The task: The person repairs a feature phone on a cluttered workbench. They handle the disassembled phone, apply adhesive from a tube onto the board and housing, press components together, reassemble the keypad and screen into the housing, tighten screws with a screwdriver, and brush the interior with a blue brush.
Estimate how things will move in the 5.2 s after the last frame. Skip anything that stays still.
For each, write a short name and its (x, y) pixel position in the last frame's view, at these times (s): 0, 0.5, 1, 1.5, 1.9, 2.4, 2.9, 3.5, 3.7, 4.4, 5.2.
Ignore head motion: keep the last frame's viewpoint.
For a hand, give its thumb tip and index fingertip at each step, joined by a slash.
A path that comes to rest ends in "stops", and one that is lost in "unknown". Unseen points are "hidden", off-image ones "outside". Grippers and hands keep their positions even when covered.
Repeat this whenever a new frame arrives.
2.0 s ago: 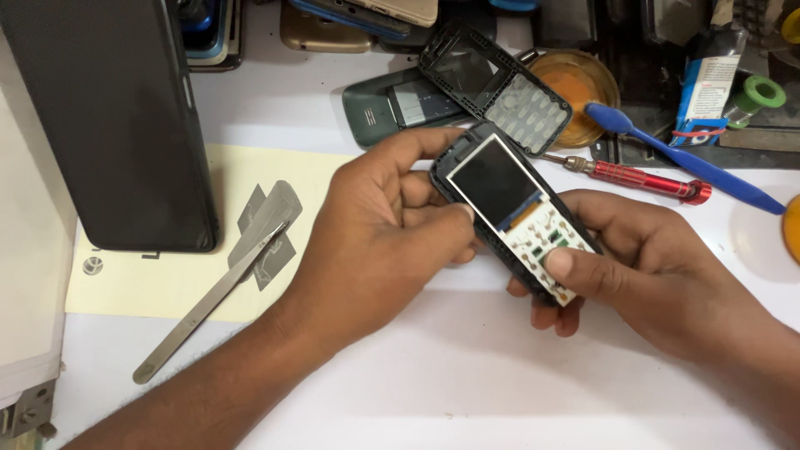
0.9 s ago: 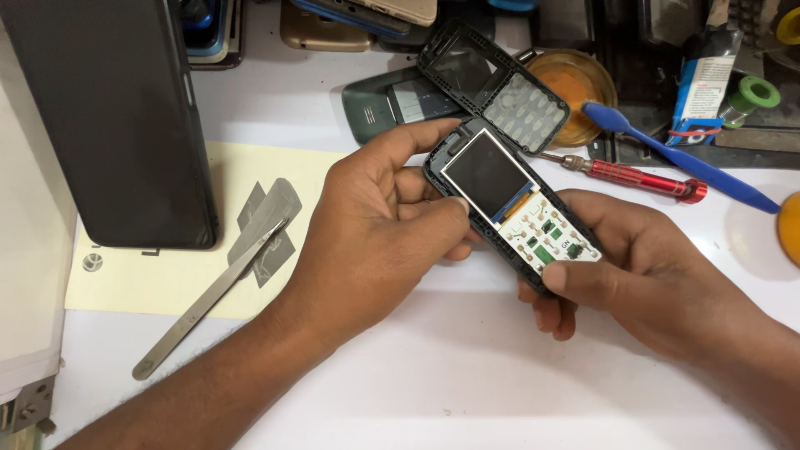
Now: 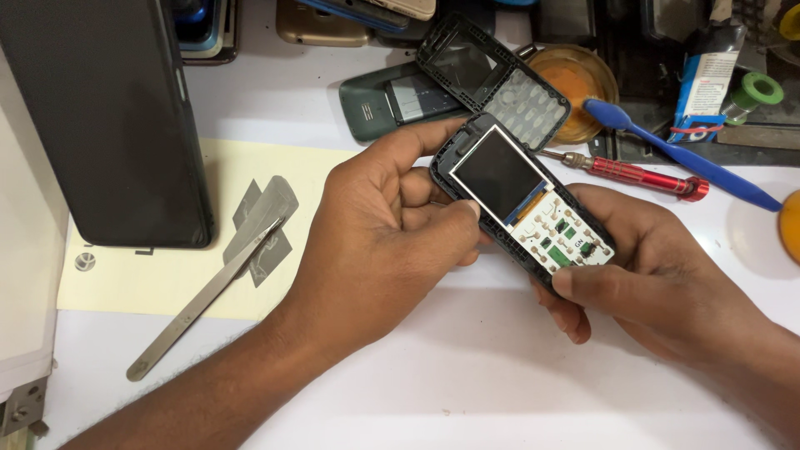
opened feature phone with screen and board: (522, 201) (525, 206) (520, 211) (519, 222) (520, 226) (506, 283) (443, 274) (463, 260) (461, 256) (455, 236) (457, 237)
red precision screwdriver: (629, 171) (629, 171) (629, 171) (629, 171) (629, 171) (629, 171) (630, 172) (619, 195) (640, 194) (719, 214) (637, 256)
left hand: (469, 208)/(473, 135) (477, 215)/(477, 137) (471, 209)/(474, 138) (457, 162)/(481, 169) (460, 171)/(482, 170) (473, 202)/(497, 204) (477, 226)/(446, 178) (488, 294)/(484, 159) (479, 287)/(489, 159) (467, 275)/(473, 168) (469, 269)/(480, 171)
right hand: (557, 280)/(537, 236) (556, 285)/(541, 246) (575, 238)/(530, 237) (557, 237)/(522, 240) (555, 246)/(530, 252) (574, 227)/(545, 212) (619, 182)/(623, 153) (607, 202)/(612, 174) (616, 192)/(620, 166) (658, 225)/(647, 192) (558, 260)/(567, 231)

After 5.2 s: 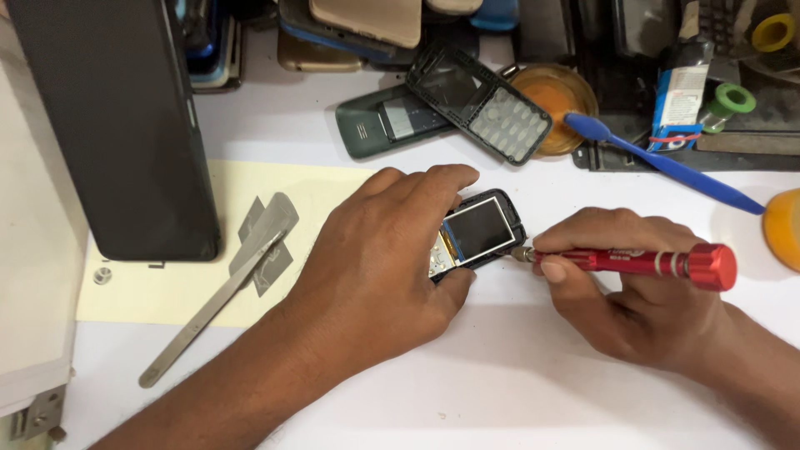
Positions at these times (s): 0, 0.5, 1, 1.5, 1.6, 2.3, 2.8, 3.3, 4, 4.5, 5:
opened feature phone with screen and board: (448, 246) (453, 250) (453, 246) (465, 247) (467, 243) (484, 219) (490, 221) (494, 220) stops
red precision screwdriver: (619, 260) (630, 251) (611, 268) (673, 223) (675, 200) (614, 262) (617, 270) (623, 272) (636, 270) (630, 260) (638, 262)
left hand: (460, 277)/(467, 183) (465, 299)/(465, 178) (450, 289)/(458, 184) (443, 280)/(490, 178) (437, 264)/(498, 157) (474, 287)/(461, 180) (461, 297)/(473, 168) (460, 298)/(469, 161) (463, 296)/(470, 169) (465, 289)/(474, 174) (462, 281)/(462, 176)
right hand: (545, 266)/(552, 238) (568, 255)/(562, 235) (549, 275)/(547, 242) (636, 214)/(629, 192) (633, 193)/(627, 176) (561, 277)/(552, 250) (561, 280)/(561, 246) (545, 271)/(548, 250) (566, 263)/(565, 242) (561, 255)/(560, 235) (569, 254)/(566, 232)

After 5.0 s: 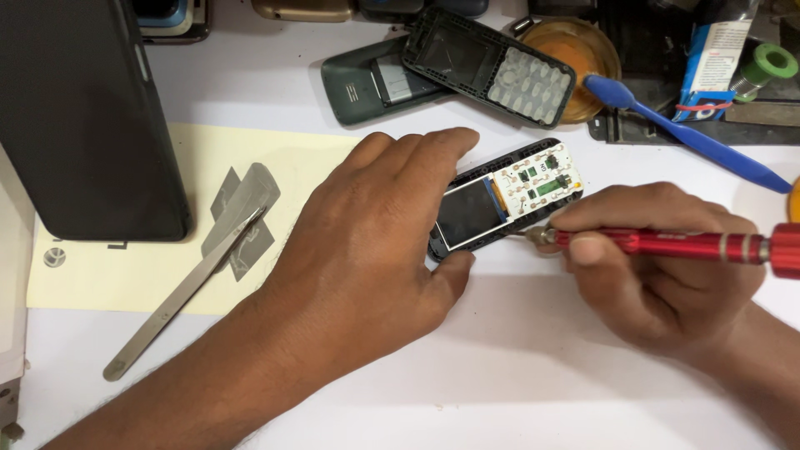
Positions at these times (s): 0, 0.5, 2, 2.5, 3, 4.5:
opened feature phone with screen and board: (502, 200) (505, 201) (501, 229) (487, 225) (465, 208) (469, 198)
red precision screwdriver: (656, 243) (647, 249) (662, 228) (715, 190) (648, 143) (674, 203)
left hand: (461, 261)/(464, 143) (458, 261)/(467, 137) (452, 271)/(484, 142) (456, 271)/(490, 169) (476, 259)/(503, 223) (476, 260)/(492, 223)
right hand: (580, 232)/(577, 208) (570, 239)/(567, 212) (579, 221)/(569, 217) (662, 178)/(623, 185) (604, 179)/(720, 39) (606, 173)/(563, 208)

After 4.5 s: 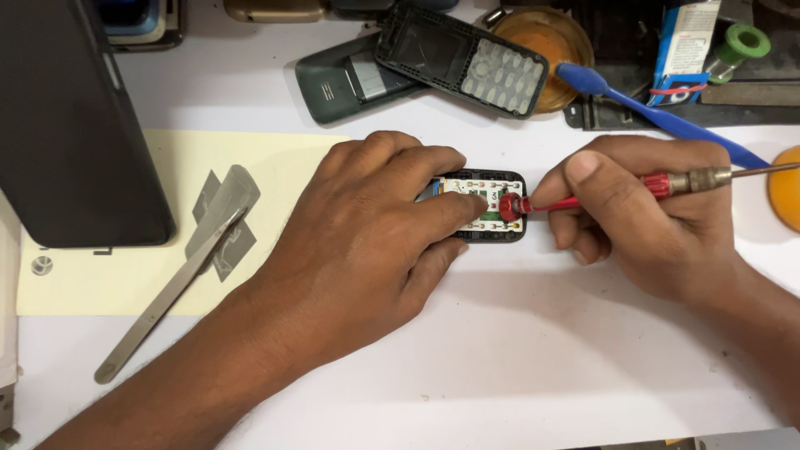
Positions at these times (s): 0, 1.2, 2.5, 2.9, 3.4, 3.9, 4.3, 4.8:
opened feature phone with screen and board: (450, 190) (453, 190) (457, 212) (456, 201) (448, 204) (463, 217) (462, 214) (452, 218)
red precision screwdriver: (652, 186) (648, 216) (704, 168) (622, 227) (601, 265) (689, 174) (655, 187) (696, 151)
left hand: (459, 251)/(473, 214) (458, 250)/(470, 212) (447, 255)/(490, 156) (405, 221)/(440, 104) (437, 239)/(418, 113) (444, 256)/(462, 140) (447, 259)/(448, 215) (439, 262)/(450, 173)
right hand: (585, 159)/(545, 197) (582, 182)/(548, 218) (654, 126)/(593, 163) (550, 215)/(527, 201) (530, 251)/(511, 223) (626, 143)/(607, 144) (648, 119)/(622, 185) (630, 110)/(636, 121)

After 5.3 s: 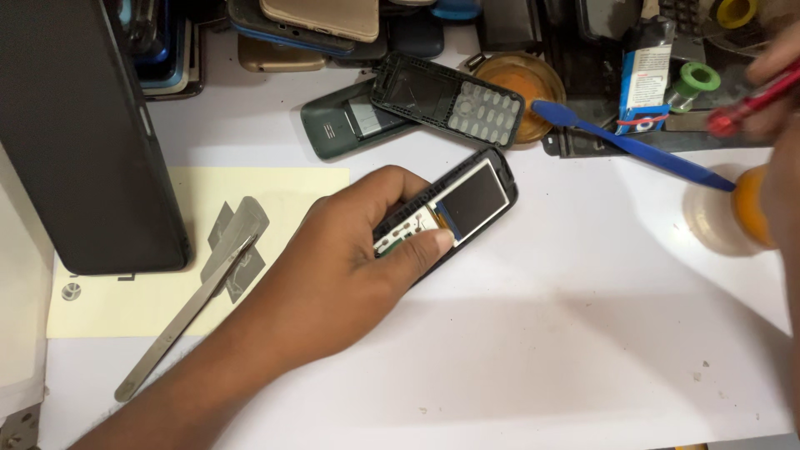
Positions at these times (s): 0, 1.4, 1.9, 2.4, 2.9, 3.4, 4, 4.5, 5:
opened feature phone with screen and board: (440, 221) (489, 257) (479, 250) (475, 247) (484, 241) (477, 246) (475, 245) (481, 230) (478, 248)
red precision screwdriver: (769, 93) (753, 84) stops
left hand: (447, 241)/(439, 232) (489, 272)/(498, 245) (483, 264)/(492, 230) (477, 263)/(487, 230) (481, 266)/(490, 238) (475, 261)/(485, 231) (462, 283)/(485, 220) (465, 286)/(490, 218) (467, 291)/(494, 225)
right hand: (761, 38)/(743, 59) (484, 238)/(504, 208) (527, 181)/(497, 175) (533, 174)/(498, 170) (466, 245)/(494, 189) (504, 218)/(491, 167) (506, 213)/(492, 176) (468, 240)/(492, 196) (508, 187)/(502, 206)

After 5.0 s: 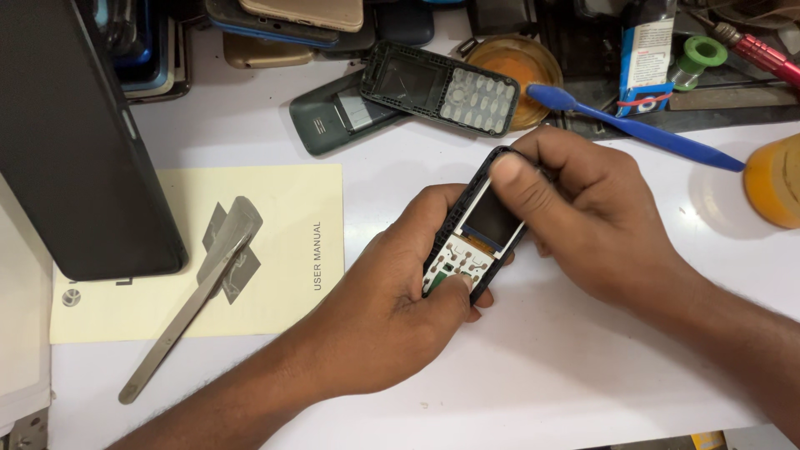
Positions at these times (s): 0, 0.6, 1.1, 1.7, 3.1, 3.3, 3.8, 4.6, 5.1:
opened feature phone with screen and board: (478, 238) (472, 228) (477, 233) (474, 233) (497, 162) (478, 161) (470, 168) (454, 224) (465, 237)
black phone front housing with keypad: (440, 89) (440, 89) (440, 89) (440, 89) (440, 89) (440, 89) (440, 89) (440, 89) (467, 90)
left hand: (466, 282)/(492, 213) (461, 268)/(477, 202) (463, 274)/(483, 212) (466, 272)/(489, 206) (468, 235)/(476, 231) (460, 236)/(466, 227) (469, 238)/(460, 218) (446, 259)/(418, 266) (402, 261)/(467, 193)
right hand: (506, 173)/(502, 194) (484, 224)/(487, 161) (505, 194)/(503, 182) (526, 148)/(500, 182) (507, 222)/(483, 195) (504, 237)/(484, 197) (503, 239)/(478, 199) (492, 154)/(505, 55) (518, 138)/(542, 57)

